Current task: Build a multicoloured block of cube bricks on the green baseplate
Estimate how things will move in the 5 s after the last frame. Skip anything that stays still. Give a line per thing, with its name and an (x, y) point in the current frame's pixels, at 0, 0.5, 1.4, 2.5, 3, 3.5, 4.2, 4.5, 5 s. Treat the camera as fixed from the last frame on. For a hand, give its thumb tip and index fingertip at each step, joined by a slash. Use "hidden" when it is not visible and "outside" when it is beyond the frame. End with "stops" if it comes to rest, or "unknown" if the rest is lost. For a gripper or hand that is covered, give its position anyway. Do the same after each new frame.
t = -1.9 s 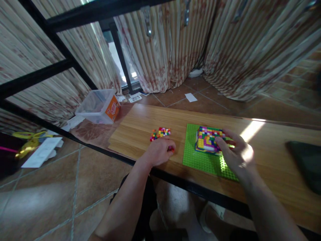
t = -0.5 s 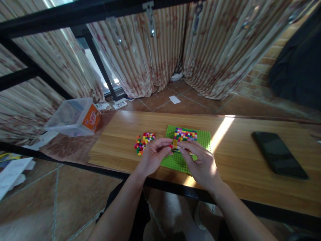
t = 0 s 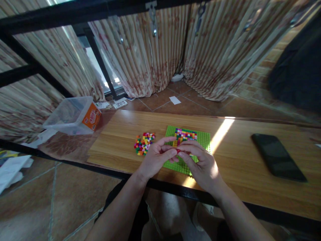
red cube brick: (178, 152) (197, 142) (196, 141) hidden hidden hidden hidden hidden hidden
orange cube brick: hidden hidden hidden hidden hidden hidden (178, 149) (178, 148) (187, 142)
left hand: (178, 150)/(177, 140) (177, 150)/(174, 139) (178, 153)/(176, 139) (180, 156)/(177, 141) (157, 144)/(159, 137) (157, 153)/(160, 154) (179, 151)/(182, 149) (180, 151)/(178, 146) (170, 146)/(171, 140)
right hand: (182, 153)/(177, 151) (198, 144)/(197, 144) (197, 144)/(196, 140) (195, 138)/(195, 138) (207, 135)/(203, 137) (201, 138)/(199, 139) (180, 151)/(177, 147) (181, 150)/(177, 148) (191, 143)/(188, 142)

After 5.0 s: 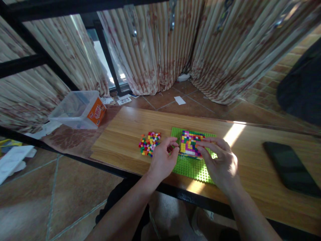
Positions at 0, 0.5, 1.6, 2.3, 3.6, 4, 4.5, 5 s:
orange cube brick: (196, 145) (189, 144) hidden hidden hidden hidden hidden hidden
small red brick: hidden hidden hidden hidden hidden hidden (207, 168) (196, 148)
left hand: (177, 148)/(179, 141) (180, 151)/(183, 144) (180, 152)/(184, 146) (181, 151)/(184, 146) (143, 153)/(140, 141) (158, 136)/(159, 129) (160, 143)/(163, 140) (162, 144)/(165, 137)
right hand: (200, 146)/(197, 145) (194, 146)/(190, 144) (192, 148)/(189, 145) (191, 148)/(188, 146) (164, 163)/(159, 159) (160, 152)/(155, 151) (194, 160)/(191, 157) (194, 146)/(193, 145)

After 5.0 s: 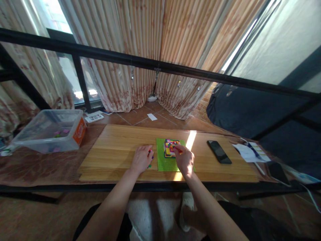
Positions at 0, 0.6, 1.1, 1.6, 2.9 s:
right hand: (175, 148)/(174, 148) (175, 147)/(173, 148) (176, 148)/(173, 148) (176, 148)/(172, 149) (167, 159)/(163, 158)

